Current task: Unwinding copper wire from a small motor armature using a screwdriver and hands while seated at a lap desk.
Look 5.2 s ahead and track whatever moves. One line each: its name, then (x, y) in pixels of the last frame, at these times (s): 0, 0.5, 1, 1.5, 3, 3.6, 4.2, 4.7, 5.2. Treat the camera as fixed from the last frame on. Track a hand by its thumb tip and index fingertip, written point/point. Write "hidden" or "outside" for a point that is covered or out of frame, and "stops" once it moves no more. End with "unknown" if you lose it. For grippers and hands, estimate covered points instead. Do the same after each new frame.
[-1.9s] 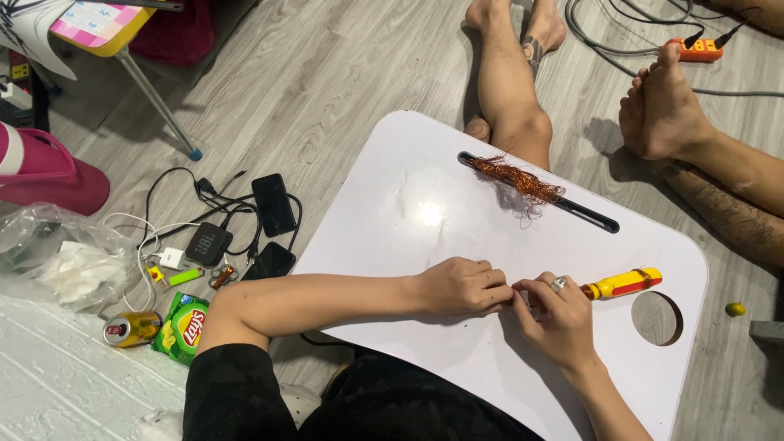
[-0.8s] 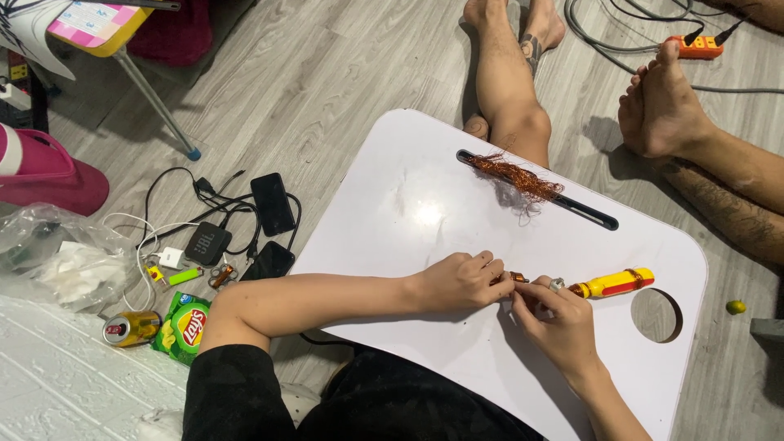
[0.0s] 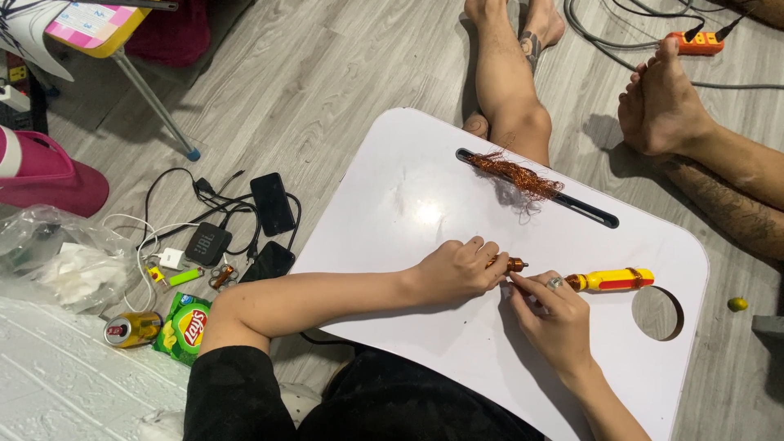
copper-wound motor armature: (502, 263) (502, 261) (504, 261) (501, 264) (492, 254) (480, 237) (427, 157) (452, 188) (467, 207)
yellow and red screwdriver: (586, 282) (581, 283) (580, 290) (572, 292) (575, 287) (583, 292) (603, 286) (594, 286) (590, 283)
left hand: (495, 264)/(490, 256) (492, 264)/(502, 254) (489, 260)/(491, 255) (484, 264)/(495, 252) (503, 265)/(499, 253) (493, 242)/(491, 237) (438, 154)/(441, 151) (470, 186)/(471, 182) (484, 209)/(487, 202)
right hand: (513, 292)/(512, 274) (512, 296)/(513, 274) (508, 293)/(507, 275) (505, 296)/(503, 285) (528, 280)/(521, 270) (548, 285)/(547, 263) (566, 282)/(564, 267) (554, 290)/(552, 276) (581, 292)/(571, 267)

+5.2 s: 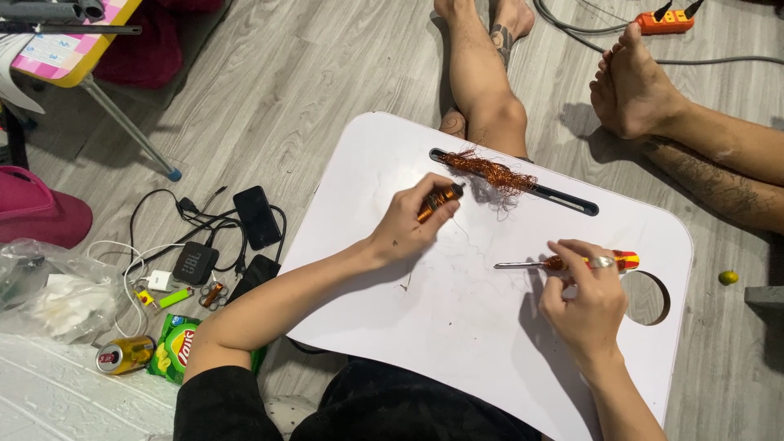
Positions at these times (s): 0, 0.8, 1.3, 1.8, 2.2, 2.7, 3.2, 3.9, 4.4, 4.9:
copper-wound motor armature: (440, 200) (475, 255) (477, 281) (475, 281) (471, 274) (468, 292) (471, 277) (467, 274) (465, 309) (460, 274)
yellow and red screwdriver: (568, 262) (566, 259) (566, 259) (566, 259) (566, 259) (566, 259) (566, 259) (566, 259) (567, 267) (560, 279)
left hand: (456, 200)/(460, 193) (490, 267)/(492, 252) (487, 290)/(498, 280) (479, 290)/(493, 272) (485, 288)/(496, 266) (468, 305)/(490, 277) (483, 291)/(493, 271) (473, 287)/(486, 261) (469, 328)/(493, 284) (467, 287)/(479, 273)
right hand: (564, 271)/(551, 248) (488, 295)/(481, 291) (502, 284)/(494, 279) (502, 287)/(503, 298) (492, 294)/(490, 302) (498, 284)/(494, 288) (487, 294)/(482, 301) (490, 292)/(487, 297) (490, 285)/(494, 285) (489, 302)/(481, 291)

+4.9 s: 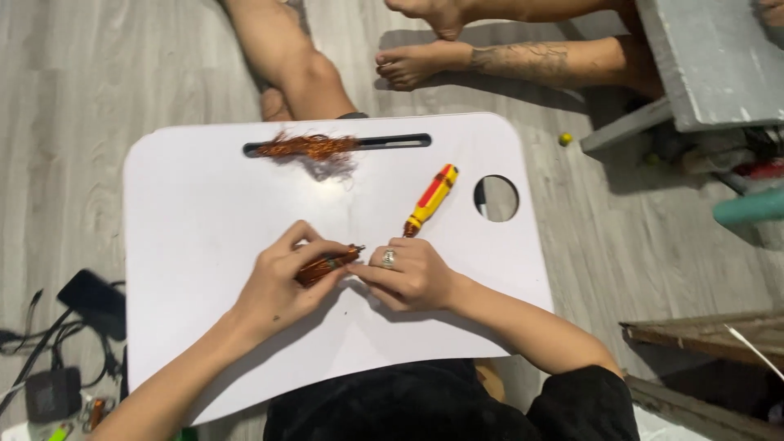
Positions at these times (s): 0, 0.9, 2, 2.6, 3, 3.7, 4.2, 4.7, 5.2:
copper-wound motor armature: (330, 263) (339, 293) (325, 261) (332, 277) (340, 292) (341, 273) (330, 265) (336, 279) (343, 290)
yellow and red screwdriver: (412, 227) (416, 220) (393, 235) (413, 258) (420, 251) (417, 269) (413, 273) (432, 259) (430, 253)
left hand: (343, 272)/(347, 253) (344, 308)/(350, 252) (342, 270)/(346, 242) (346, 288)/(357, 265) (360, 310)/(360, 285) (355, 284)/(357, 265) (334, 280)/(347, 250) (355, 300)/(356, 271) (353, 305)/(352, 253)
right hand: (365, 278)/(355, 270) (352, 270)/(370, 267) (358, 267)/(353, 269) (358, 264)/(358, 262) (363, 259)/(369, 255) (366, 281)/(376, 286) (363, 296)/(348, 283) (380, 268)/(369, 265) (375, 253)/(370, 251)

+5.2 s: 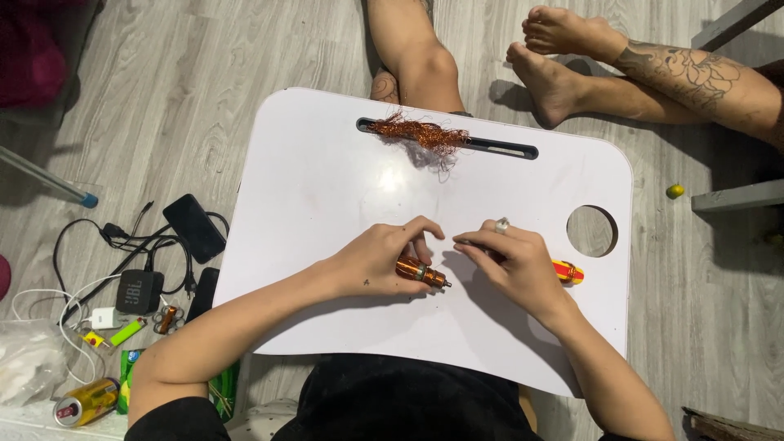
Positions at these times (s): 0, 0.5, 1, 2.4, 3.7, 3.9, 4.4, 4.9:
copper-wound motor armature: (420, 272) (418, 271) (409, 237) (415, 273) (417, 279) (411, 262) (409, 244) (414, 264)
yellow and red screwdriver: (521, 261) (492, 270) (495, 267) (512, 244) (474, 226) (476, 225) (471, 229) (467, 225)
left hand: (426, 289)/(438, 239) (420, 281)/(432, 268) (420, 253)/(419, 240) (429, 286)/(426, 276) (418, 290)/(429, 247) (417, 273)/(427, 244) (416, 262)/(429, 234) (416, 281)/(428, 238)
right hand: (462, 245)/(458, 242) (442, 270)/(428, 269) (440, 272)/(432, 272) (440, 249)/(473, 269) (434, 258)/(441, 261) (429, 259)/(434, 262) (433, 263)/(423, 260) (434, 266)/(433, 262)

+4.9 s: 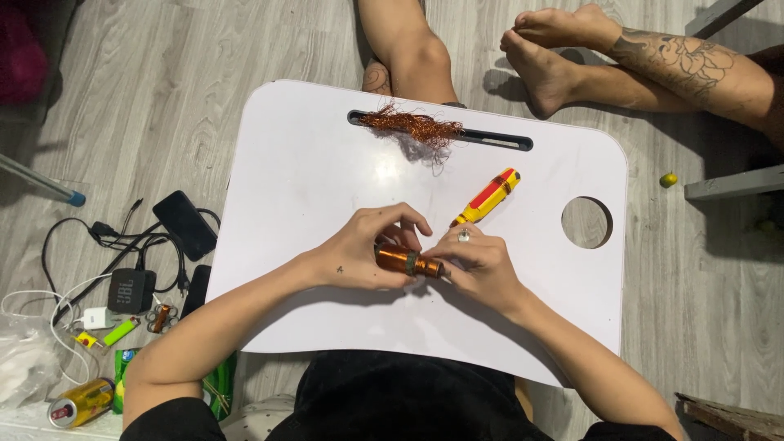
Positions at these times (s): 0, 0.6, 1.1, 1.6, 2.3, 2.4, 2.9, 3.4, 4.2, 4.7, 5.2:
copper-wound motor armature: (409, 261) (418, 275) (414, 238) (416, 267) (410, 265) (410, 269) (410, 261) (412, 256) (407, 230) (412, 248) (416, 261)
yellow and red screwdriver: (463, 220) (458, 218) (469, 244) (491, 245) (503, 254) (502, 257) (494, 263) (497, 256) (482, 267) (488, 253) (492, 244)
left hand: (412, 278)/(424, 235) (403, 276)/(427, 257) (412, 243)/(417, 232) (413, 278)/(430, 253) (398, 274)/(423, 245) (399, 277)/(423, 244) (409, 275)/(423, 249) (409, 268)/(422, 253) (416, 243)/(420, 238) (423, 269)/(425, 259) (416, 271)/(423, 261)
right hand: (430, 262)/(429, 258) (424, 267)/(443, 271) (430, 274)/(415, 260) (433, 247)/(429, 249) (434, 246)/(439, 246) (431, 249)/(440, 246) (440, 257)/(431, 260) (444, 249)/(446, 253) (426, 268)/(425, 268) (437, 254)/(435, 244) (442, 232)/(439, 231)

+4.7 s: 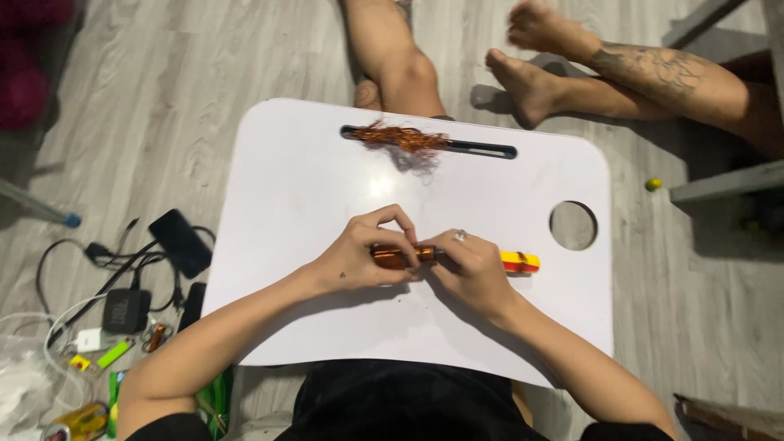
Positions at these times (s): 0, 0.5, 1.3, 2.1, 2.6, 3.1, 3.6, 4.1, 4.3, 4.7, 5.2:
copper-wound motor armature: (404, 255) (409, 268) (396, 257) (393, 232) (396, 234) (403, 234) (396, 253) (400, 241) (402, 241) (416, 264) (401, 250)
left hand: (416, 276)/(417, 265) (409, 278)/(415, 267) (410, 273)/(415, 246) (397, 247)/(399, 218) (402, 250)/(409, 224) (403, 240)/(410, 226) (404, 269)/(411, 244) (403, 250)/(408, 225) (400, 250)/(408, 227) (415, 277)/(424, 258) (426, 262)/(406, 246)
right hand: (429, 261)/(426, 251) (433, 239)/(430, 238) (419, 270)/(421, 263) (418, 258)/(413, 247) (420, 249)/(422, 248) (429, 245)/(433, 243) (425, 247)/(438, 242) (431, 249)/(431, 243) (434, 244)/(431, 239) (426, 233)/(432, 237) (422, 244)/(425, 245)

